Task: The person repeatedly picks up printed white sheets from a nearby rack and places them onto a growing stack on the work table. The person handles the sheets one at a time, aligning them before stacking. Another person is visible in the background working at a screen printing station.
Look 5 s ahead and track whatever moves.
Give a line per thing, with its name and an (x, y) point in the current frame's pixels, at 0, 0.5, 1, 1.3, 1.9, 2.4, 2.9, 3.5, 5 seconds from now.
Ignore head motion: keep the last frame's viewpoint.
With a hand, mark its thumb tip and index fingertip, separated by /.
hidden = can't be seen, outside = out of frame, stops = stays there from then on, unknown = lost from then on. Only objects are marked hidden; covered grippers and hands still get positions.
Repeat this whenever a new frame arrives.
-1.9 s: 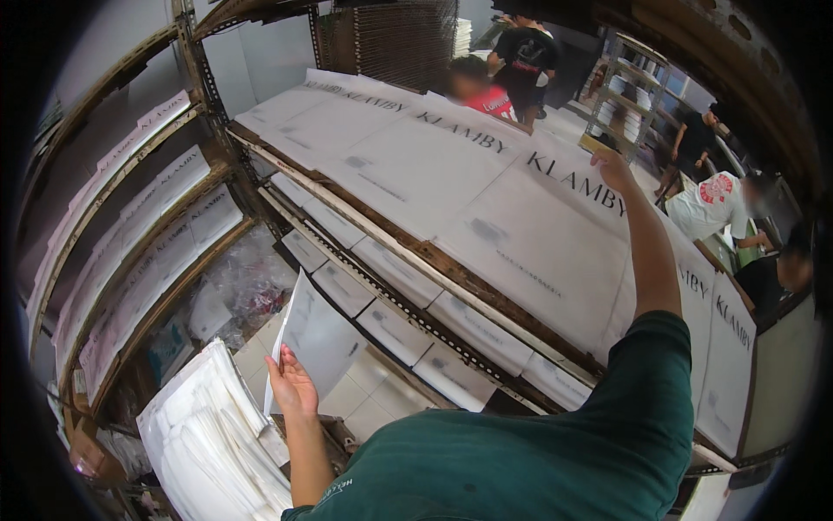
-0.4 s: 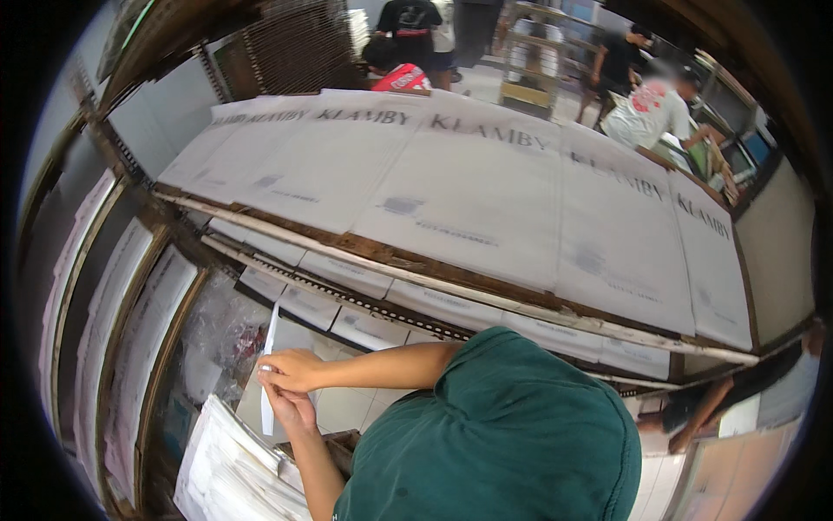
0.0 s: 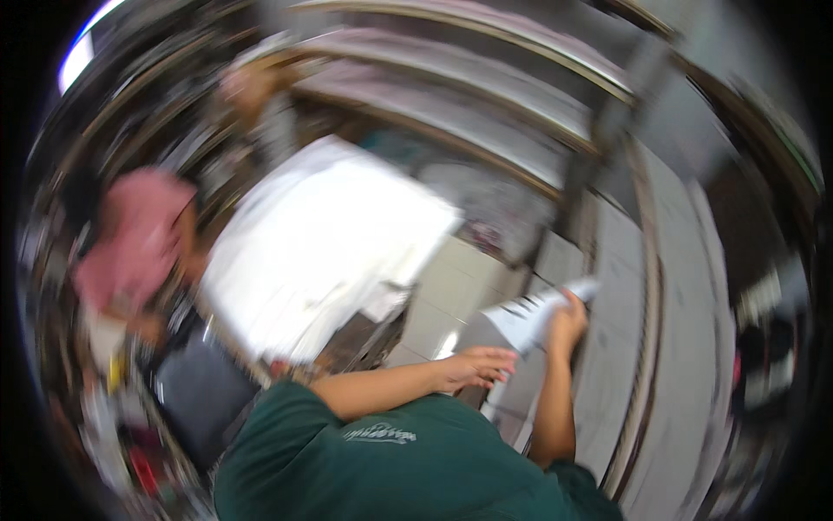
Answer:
white KLAMBY printed sheet: (510, 326) (519, 304) (518, 282) (521, 283) (527, 288) (526, 293) (523, 277) (576, 296) outside
white KLAMBY printed sheet: hidden hidden hidden hidden hidden (228, 324) (256, 275) (341, 217) (442, 412)
left hand: (507, 356)/(513, 355) (381, 301)/(391, 297) (340, 306)/(348, 304) (326, 302)/(332, 299) (304, 303)/(304, 301) (262, 318)/(277, 313) (279, 255)/(290, 255) (430, 165)/(453, 157) (430, 370)/(458, 378)
right hand: (560, 308)/(564, 291) (569, 266)/(574, 255) (562, 257)/(567, 241) (566, 259)/(570, 244) (571, 263)/(574, 246) (564, 261)/(569, 246) (562, 251)/(564, 234) (619, 277)/(626, 268) unknown

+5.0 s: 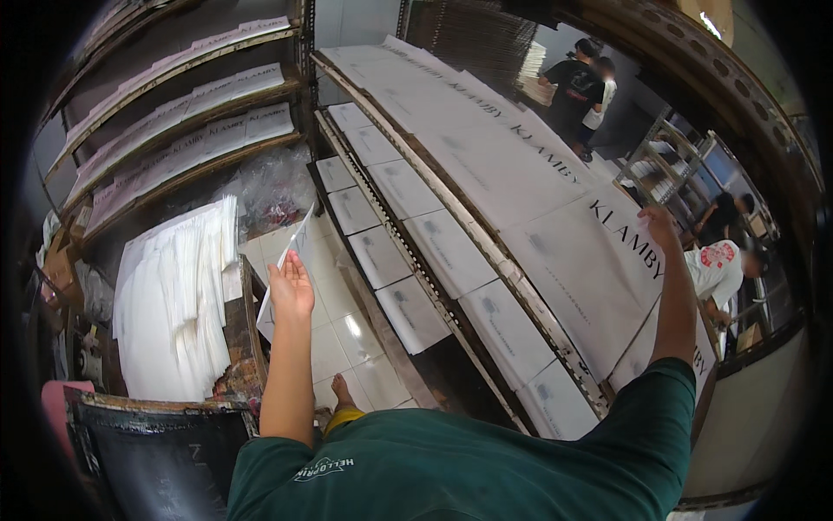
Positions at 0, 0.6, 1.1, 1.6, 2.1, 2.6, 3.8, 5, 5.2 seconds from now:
white KLAMBY printed sheet: (286, 267) (289, 291) (269, 295) (229, 284) (230, 259) (247, 224) (299, 209) (339, 187) (414, 172)
white KLAMBY printed sheet: hidden hidden hidden hidden hidden hidden hidden (151, 280) (177, 241)
left hand: (267, 264)/(288, 253) (283, 263)/(296, 253) (271, 230)/(287, 220) (234, 217)/(250, 207) (232, 208)/(246, 198) (243, 207)/(258, 198) (227, 278)/(241, 281) (167, 260)/(167, 256) (203, 213)/(202, 216)
right hand: (655, 225)/(643, 215) (646, 197)/(641, 189) (351, 89)/(320, 62) (331, 5)/outside (315, 106)/(316, 107) (282, 182)/(283, 177) (320, 181)/(316, 171) (394, 183)/(386, 169) (531, 190)/(518, 171)

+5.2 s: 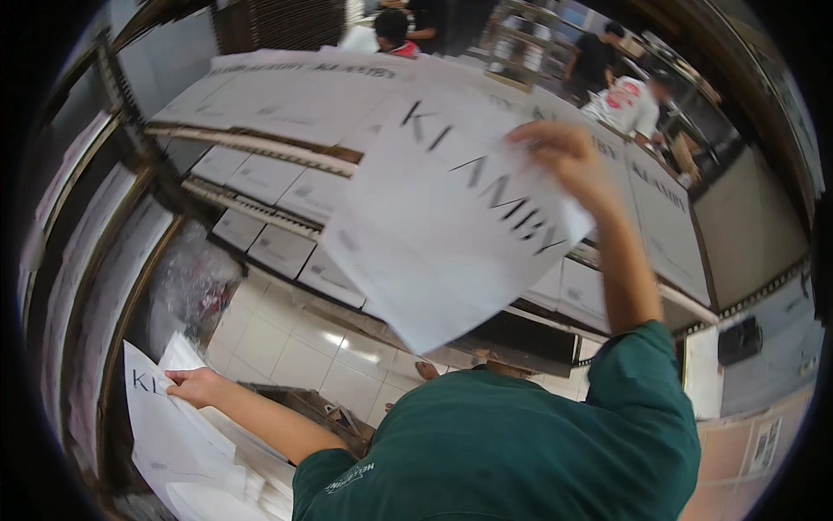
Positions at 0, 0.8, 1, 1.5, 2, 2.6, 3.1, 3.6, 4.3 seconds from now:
white KLAMBY printed sheet: (449, 221) (676, 251) (660, 238) (650, 231) (672, 242) (672, 242) (672, 242) hidden hidden
white KLAMBY printed sheet: (176, 430) (283, 346) (330, 360) (378, 365) (370, 365) (348, 334) (319, 348) (274, 330) (237, 262)
left hand: (172, 382)/(172, 384) (272, 349)/(278, 337) (300, 368)/(308, 356) (324, 379)/(333, 368) (318, 370)/(328, 358) (317, 333)/(324, 329) (311, 331)/(314, 330) (271, 336)/(278, 330) (226, 434)/(226, 419)
right hand: (554, 169)/(529, 151) (696, 188)/(694, 186) (678, 178)/(676, 177) (667, 169)/(664, 167) (670, 185)/(668, 179) (632, 361)/(611, 349) (334, 342)/(321, 324) (257, 308)/(252, 300) (199, 239)/(190, 237)

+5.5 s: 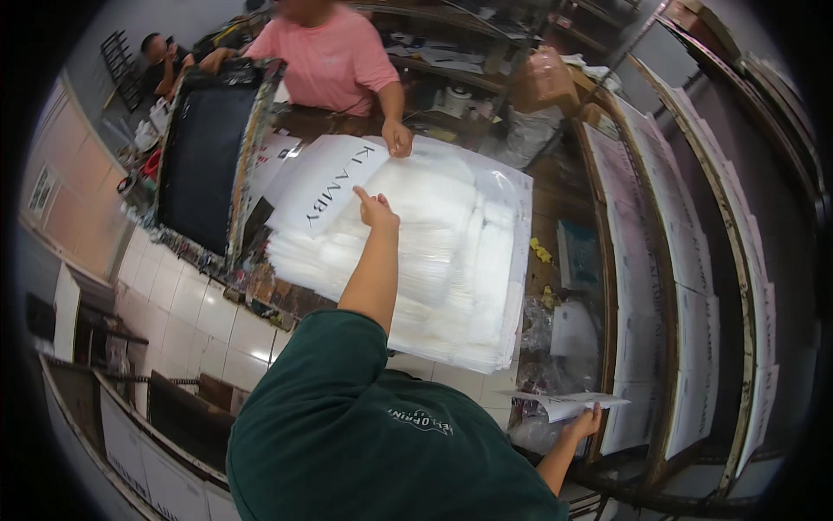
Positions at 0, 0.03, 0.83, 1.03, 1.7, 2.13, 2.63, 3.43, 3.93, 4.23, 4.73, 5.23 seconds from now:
white KLAMBY printed sheet: (562, 404) (566, 405) (549, 502) outside outside outside hidden hidden hidden hidden hidden hidden
white KLAMBY printed sheet: (323, 185) (331, 187) (600, 277) (603, 326) (569, 400) (565, 401) (545, 398) (571, 400) (574, 397) (575, 387) (579, 370) (579, 382)
left hand: (357, 189)/(371, 194) (359, 191)/(373, 193) (584, 297)/(586, 305) (585, 331)/(588, 341) (573, 374)/(573, 383) (566, 376)/(566, 387) (559, 405)/(558, 413) (515, 405)/(511, 416) (324, 401)/(313, 402) (326, 434)/(321, 436) (335, 439)/(333, 438) (338, 364)/(328, 363)
right hand: (587, 411)/(597, 401) (587, 413)/(597, 403) outside outside outside outside (568, 425)/(575, 416) (623, 409)/(629, 404) (618, 392)/(628, 382) (618, 380)/(626, 370) stops

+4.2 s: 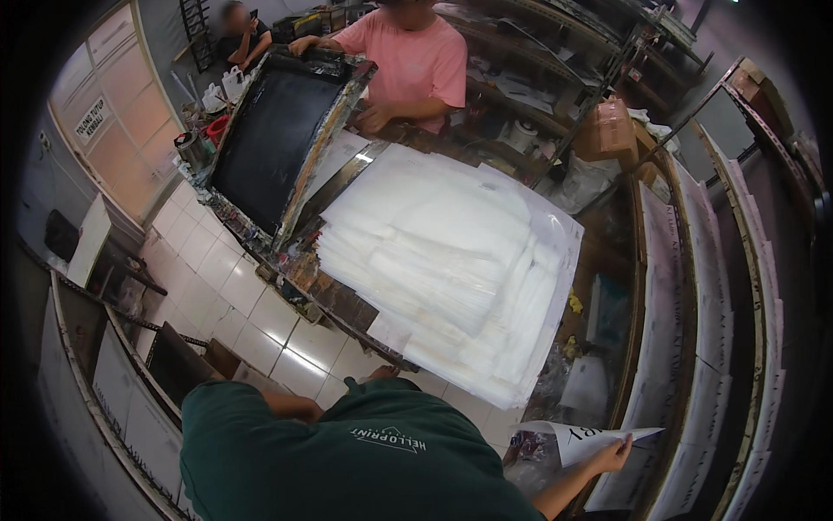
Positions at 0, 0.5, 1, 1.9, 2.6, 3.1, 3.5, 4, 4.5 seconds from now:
white KLAMBY printed sheet: (579, 443) (587, 427) (584, 438) (603, 432) (586, 431) (566, 438) (572, 430) (568, 437) (566, 447)
left hand: (325, 434)/(320, 434) (333, 441)/(331, 439) (356, 370)/(346, 367) (365, 460)/(417, 458) (573, 401)/(607, 383) (445, 342)/(459, 322) (459, 328)/(471, 310) (469, 317)/(479, 305) (467, 311)/(476, 299)
right hand: (621, 443)/(631, 436) (617, 445)/(629, 436) (618, 445)/(630, 436) (634, 432)/(645, 418) (621, 446)/(636, 434) (597, 450)/(613, 440) (598, 433)/(614, 423) (594, 449)/(609, 441) (590, 453)/(607, 445)

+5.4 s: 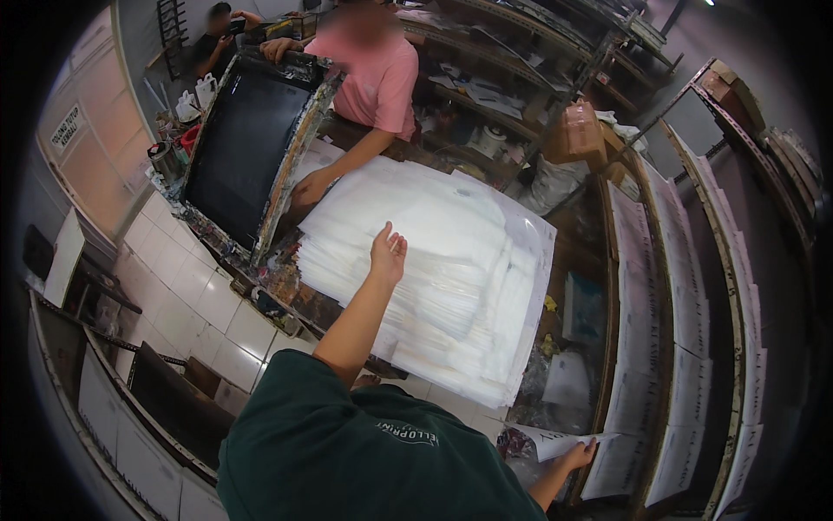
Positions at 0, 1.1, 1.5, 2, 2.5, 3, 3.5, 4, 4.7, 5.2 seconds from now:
white KLAMBY printed sheet: (557, 443) (518, 477) outside outside outside outside outside hidden hidden hidden
white KLAMBY printed sheet: (316, 163) (627, 353) (629, 479) (567, 513) (559, 515) (545, 514) outside outside (486, 480) (506, 460)
left hand: (387, 223)/(390, 228) (585, 309)/(589, 315) (586, 419)/(586, 422) (538, 451)/(536, 460) (527, 452)/(522, 463) (505, 455)/(496, 467) (498, 469)/(481, 475) (474, 432)/(454, 442) (433, 352)/(432, 369) (432, 310)/(435, 326)
right hand: (580, 446)/(595, 438) (518, 502)/(537, 495) outside outside outside (496, 467)/(509, 471) (508, 488)/(516, 494) outside (525, 492)/(541, 485) (545, 477)/(558, 467)

